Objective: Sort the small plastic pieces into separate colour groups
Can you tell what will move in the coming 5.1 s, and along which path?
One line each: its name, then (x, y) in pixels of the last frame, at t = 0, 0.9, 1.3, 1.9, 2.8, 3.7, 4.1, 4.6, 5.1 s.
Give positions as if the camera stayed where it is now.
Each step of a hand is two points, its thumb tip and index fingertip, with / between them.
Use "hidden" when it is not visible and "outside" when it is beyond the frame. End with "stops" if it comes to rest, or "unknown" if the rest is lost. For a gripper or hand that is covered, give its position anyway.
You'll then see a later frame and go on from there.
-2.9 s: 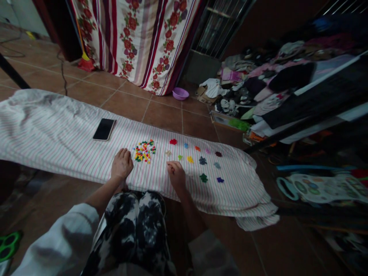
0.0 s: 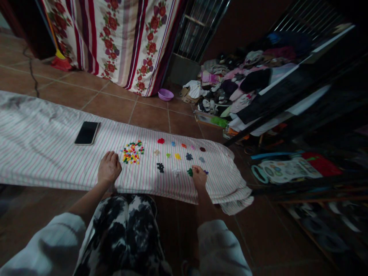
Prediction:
small dark green plastic piece: hidden hidden hidden (127, 161) (129, 162) (189, 171) (194, 171) hidden hidden
right hand: (195, 168)/(192, 167) (194, 169)/(192, 167) (170, 164)/(167, 162) (129, 164)/(126, 162) (130, 165)/(127, 162) (192, 172)/(188, 168) (198, 175)/(194, 171) (198, 174)/(195, 170) (178, 170)/(174, 167)

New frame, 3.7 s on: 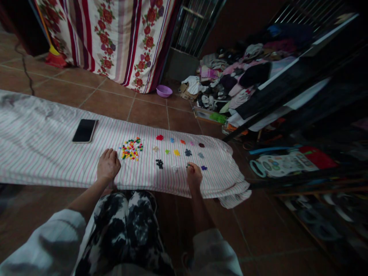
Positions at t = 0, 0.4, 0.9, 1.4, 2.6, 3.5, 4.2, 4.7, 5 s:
small dark green plastic piece: hidden hidden hidden hidden (125, 157) (128, 166) (149, 168) (184, 167) (192, 170)
right hand: (191, 168)/(187, 164) (197, 171)/(193, 166) (197, 170)/(193, 166) (176, 166)/(173, 163) (125, 159)/(125, 156) (129, 167)/(127, 168) (150, 170)/(148, 167) (185, 170)/(183, 167) (194, 173)/(192, 169)

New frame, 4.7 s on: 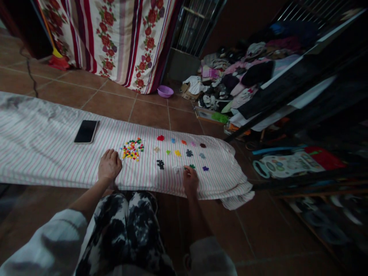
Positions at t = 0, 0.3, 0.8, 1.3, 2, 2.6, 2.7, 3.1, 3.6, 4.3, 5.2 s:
small dark green plastic piece: (185, 168) (194, 170) (195, 170) hidden hidden hidden hidden hidden hidden hidden hidden
small dark green plastic piece: hidden hidden hidden hidden hidden hidden hidden (133, 159) (131, 159) (140, 160) (193, 167)
right hand: (186, 171)/(184, 168) (195, 173)/(194, 170) (198, 172)/(195, 168) (199, 172)/(197, 168) (152, 172)/(147, 169) (136, 162)/(133, 155) (135, 160)/(133, 154) (134, 160)/(132, 157) (131, 161)/(131, 158) (143, 162)/(141, 160) (194, 168)/(192, 165)

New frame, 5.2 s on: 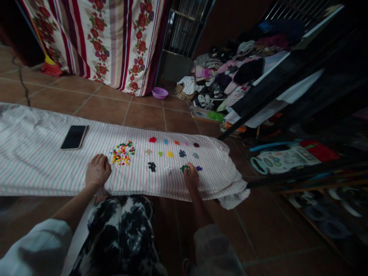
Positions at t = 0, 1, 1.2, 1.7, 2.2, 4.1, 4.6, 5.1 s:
right hand: (187, 169)/(185, 166) (182, 168)/(179, 166) (182, 168)/(179, 166) (187, 167)/(184, 164) (150, 155)/(146, 154) (163, 151)/(161, 150) stops

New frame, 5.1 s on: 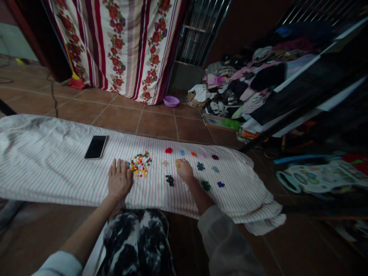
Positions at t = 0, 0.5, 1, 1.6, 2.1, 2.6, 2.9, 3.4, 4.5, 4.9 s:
small lime green plastic piece: hidden hidden (145, 162) (150, 163) (179, 164) (178, 163) (177, 165) hidden hidden hidden
right hand: (178, 164)/(175, 164) (157, 164)/(154, 163) (147, 165)/(142, 164) (151, 163)/(150, 162) (181, 166)/(177, 164) (179, 166)/(176, 162) (176, 167)/(174, 162) (176, 166)/(174, 163) (138, 162)/(136, 162) (136, 161)/(135, 161)

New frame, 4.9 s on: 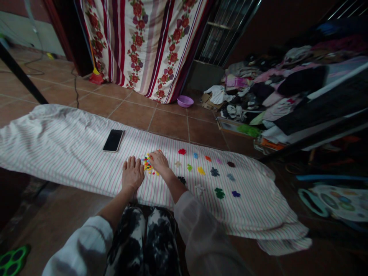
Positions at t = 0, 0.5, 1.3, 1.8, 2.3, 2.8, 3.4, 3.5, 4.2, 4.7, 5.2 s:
small lime green plastic piece: (149, 156) (173, 156) (190, 164) (190, 165) hidden hidden hidden hidden hidden hidden hidden
small lime green plastic piece: hidden hidden hidden hidden hidden hidden (144, 159) (144, 159) (178, 162) (192, 165) (190, 166)
right hand: (150, 158)/(149, 158) (174, 160)/(171, 158) (194, 166)/(188, 163) (194, 167)/(189, 163) (177, 161)/(172, 160) (149, 162)/(145, 162) (145, 159)/(146, 160) (145, 159)/(146, 160) (178, 163)/(176, 162) (193, 166)/(190, 166) (193, 168)/(189, 165)

